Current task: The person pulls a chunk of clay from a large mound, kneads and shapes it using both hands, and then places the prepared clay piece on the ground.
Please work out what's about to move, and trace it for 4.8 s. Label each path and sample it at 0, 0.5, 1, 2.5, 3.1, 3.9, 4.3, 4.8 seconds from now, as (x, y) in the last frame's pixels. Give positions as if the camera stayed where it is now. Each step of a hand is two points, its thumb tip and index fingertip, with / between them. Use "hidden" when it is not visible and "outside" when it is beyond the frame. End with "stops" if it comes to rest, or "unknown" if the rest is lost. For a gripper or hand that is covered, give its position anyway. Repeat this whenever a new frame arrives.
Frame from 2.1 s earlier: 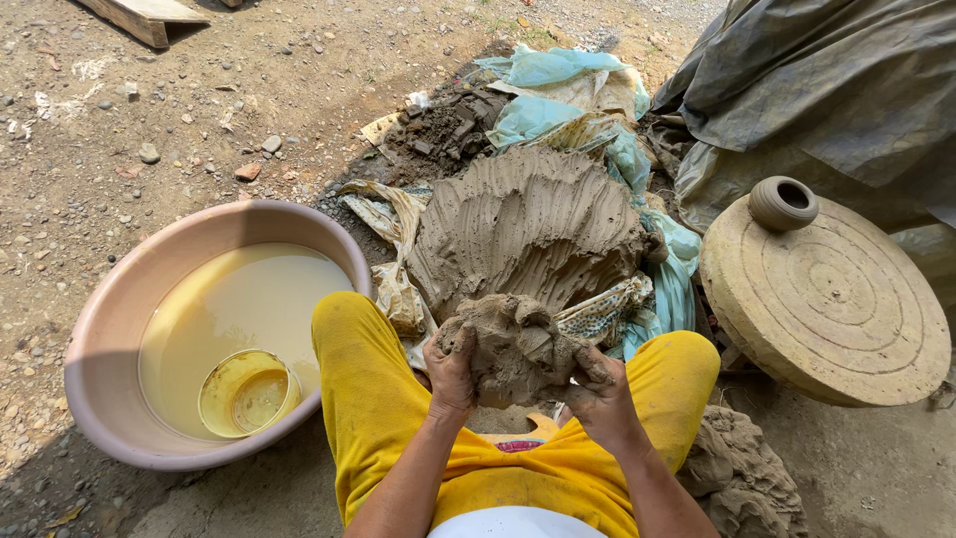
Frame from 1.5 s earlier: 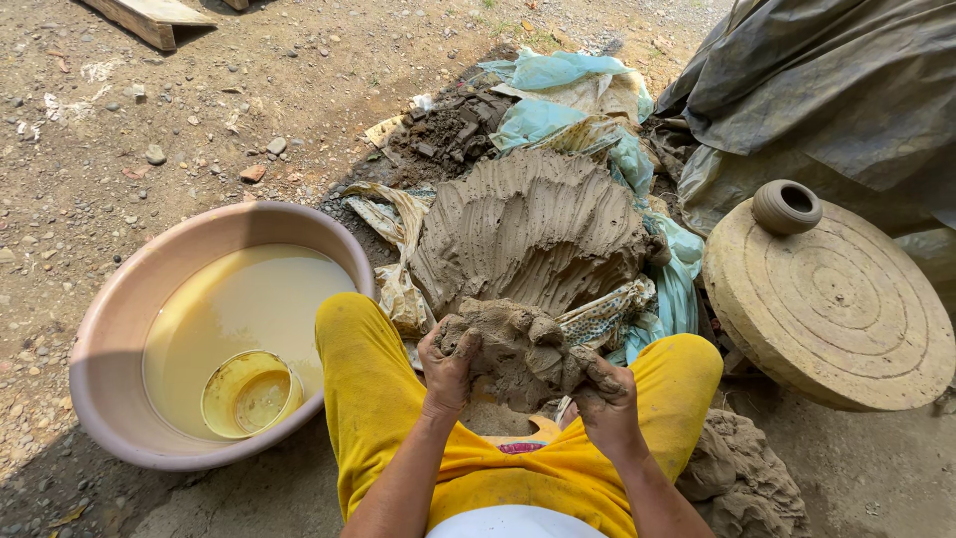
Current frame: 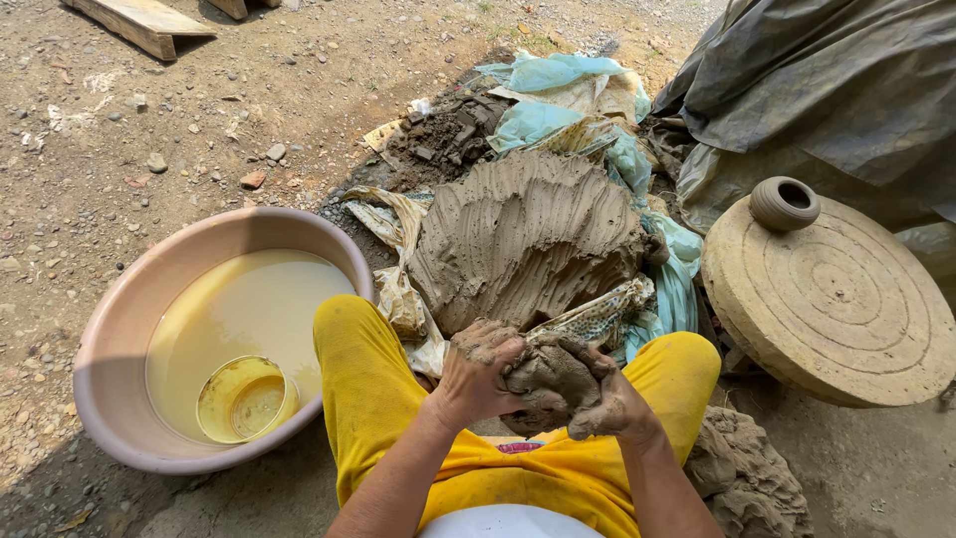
lump of wet brown clay: (544, 377) (560, 369) (568, 353) (536, 317) (543, 350) (528, 325) (539, 354) (543, 364)
left hand: (527, 403)/(519, 343) (520, 370)/(489, 291) (422, 330)/(433, 256) (505, 333)/(487, 295) (515, 350)/(505, 319) (505, 318)/(491, 292) (515, 347)/(497, 305) (517, 367)/(521, 295)
right hand: (575, 426)/(546, 339) (609, 385)/(596, 321) (634, 377)/(621, 309) (645, 388)/(621, 308) (549, 358)/(557, 328) (601, 364)/(577, 309) (567, 358)/(569, 320) (605, 333)/(555, 314)

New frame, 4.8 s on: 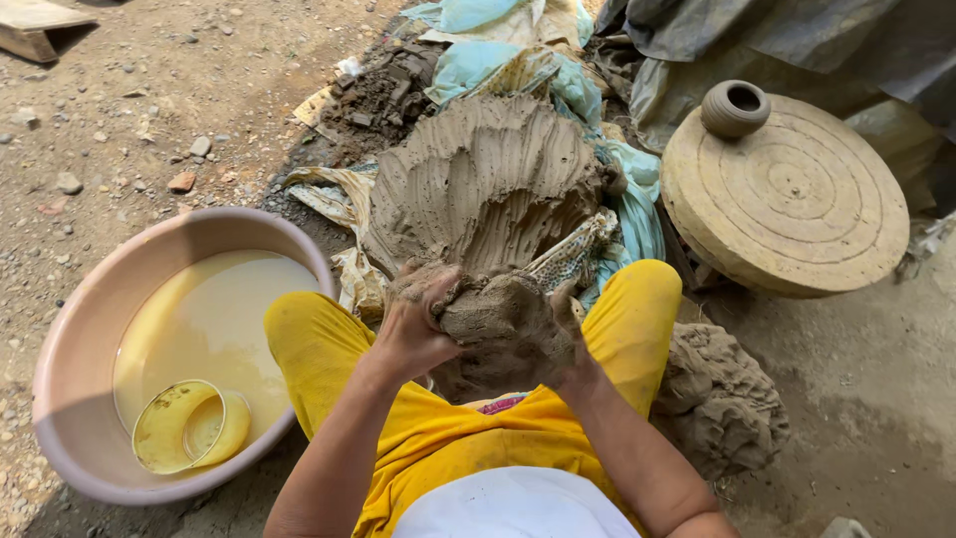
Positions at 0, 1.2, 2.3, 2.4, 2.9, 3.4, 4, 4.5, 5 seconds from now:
lump of wet brown clay: (496, 329) outside hidden hidden hidden hidden hidden hidden hidden
lump of wet brown clay: hidden hidden hidden hidden hidden hidden (430, 256) (323, 244) (329, 248)
left hand: (470, 337)/(460, 262) (486, 221)/(477, 183) (304, 206)/(280, 193) (298, 217)/(273, 208) (323, 237)/(310, 230) (344, 244)/(335, 237) (354, 226)/(339, 217) (278, 258)/(304, 235) (278, 268)/(306, 247)
right hand: (552, 284)/(501, 275) (766, 427)/(806, 414) (496, 260)/(488, 243) (476, 265)/(470, 247) (389, 184)/(385, 164) (391, 203)/(409, 201) (424, 226)/(429, 231) (403, 172)/(403, 178) (391, 221)/(388, 199)

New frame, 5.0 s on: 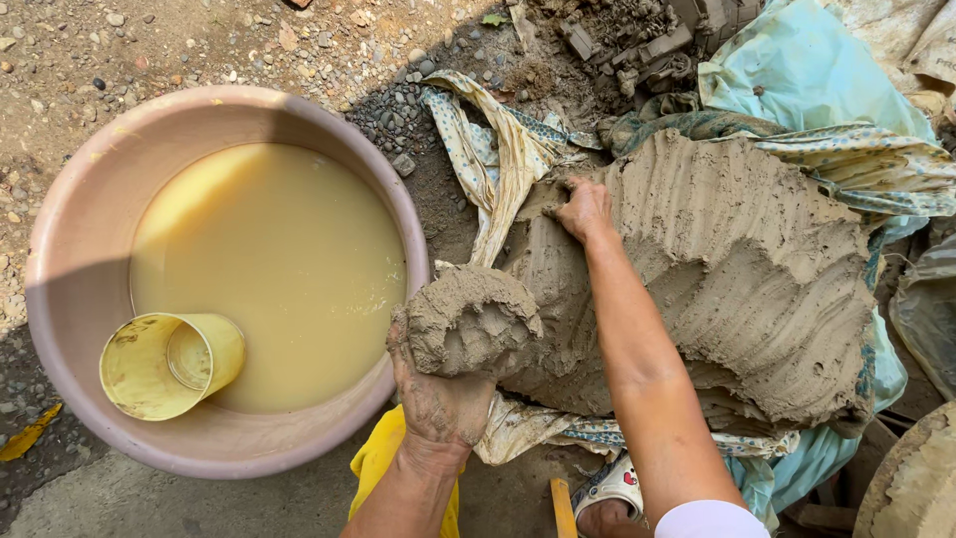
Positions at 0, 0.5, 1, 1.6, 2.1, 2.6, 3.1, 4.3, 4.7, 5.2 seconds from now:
lump of wet brown clay: (471, 320) (482, 320) (513, 320) (544, 529) outside outside outside outside outside outside
left hand: (392, 320)/(443, 287) (403, 313)/(467, 279) (449, 302)/(504, 279) (499, 465)/(580, 453) outside outside outside outside outside outside
right hand: (554, 211)/(570, 178) (539, 238)/(564, 243) (569, 366)/(581, 360) outside outside outside outside outside outside outside

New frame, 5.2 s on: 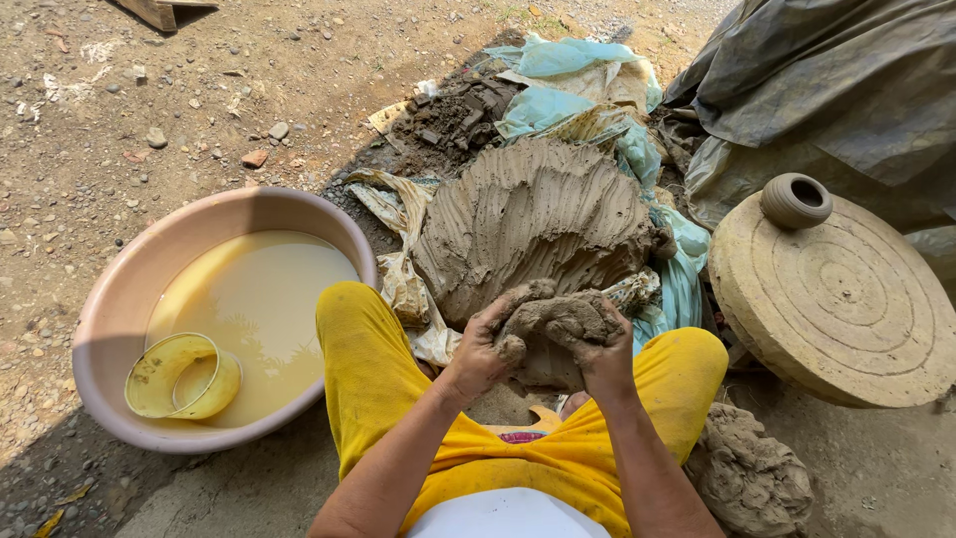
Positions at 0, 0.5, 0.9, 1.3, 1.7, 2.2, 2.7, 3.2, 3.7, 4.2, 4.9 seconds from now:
lump of wet brown clay: (560, 330) (520, 320) (546, 324) (536, 326) (544, 338) (529, 309) (545, 321) (523, 334) (498, 332) stops
left hand: (524, 339)/(514, 270) (481, 289)/(487, 287) (533, 362)/(472, 278) (527, 334)/(497, 293) (515, 369)/(523, 298) (499, 305)/(498, 286) (504, 350)/(495, 276) (496, 370)/(493, 293) (508, 336)/(488, 310) (505, 328)/(490, 303) (505, 328)/(493, 311)
right hand: (558, 330)/(567, 303) (538, 374)/(571, 288) (569, 320)/(578, 303) (558, 328)/(564, 310) (562, 348)/(559, 303) (524, 345)/(557, 286) (580, 317)/(596, 294) (547, 354)/(563, 314) (533, 367)/(533, 337) (515, 381)/(534, 338) (513, 387)/(518, 346)

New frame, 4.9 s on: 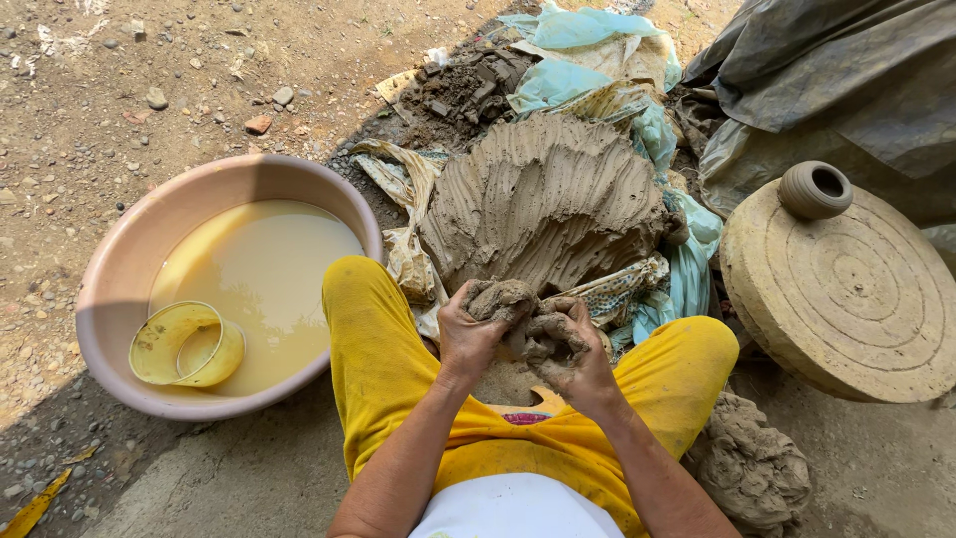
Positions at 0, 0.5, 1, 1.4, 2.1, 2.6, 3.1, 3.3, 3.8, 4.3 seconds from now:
lump of wet brown clay: (511, 312) (502, 311) (520, 324) (534, 300) (558, 311) (519, 352) (530, 373) (533, 366) (539, 348) (517, 317)
left hand: (518, 308)/(506, 290) (500, 298)/(493, 280) (521, 321)/(510, 299) (478, 280)/(479, 265) (554, 313)/(550, 282) (518, 351)/(519, 317) (533, 358)/(528, 275) (532, 350)/(520, 267) (519, 337)/(500, 265) (522, 315)/(483, 264)
right hand: (524, 367)/(530, 326) (722, 346)/(709, 296) (688, 149)/(811, 28) (565, 318)/(575, 274) (564, 321)/(579, 275) (579, 336)/(539, 326) (575, 377)/(539, 331) (579, 377)/(543, 327) (568, 369)/(562, 323) (835, 271)/(904, 253)

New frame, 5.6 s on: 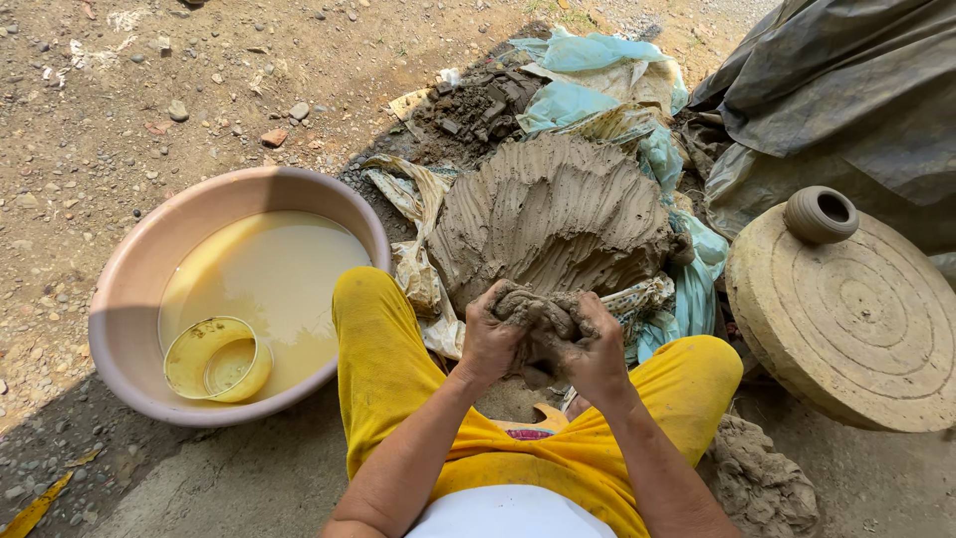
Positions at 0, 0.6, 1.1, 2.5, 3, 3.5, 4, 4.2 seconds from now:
lump of wet brown clay: (541, 326) (551, 316) (569, 308) (578, 281) (578, 286) (570, 304) (557, 299) (561, 311)
left hand: (538, 317)/(534, 299) (485, 285)/(520, 279) (566, 316)/(564, 278) (563, 307)/(535, 270) (552, 342)/(510, 267) (553, 318)/(539, 266) (534, 299)/(528, 274) (531, 318)/(521, 280)
right hand: (549, 335)/(562, 294) (556, 334)/(583, 297) (577, 309)/(589, 282) (606, 298)/(633, 278) (595, 315)/(631, 293) (573, 315)/(592, 289) (555, 321)/(578, 281) (578, 317)/(586, 295)

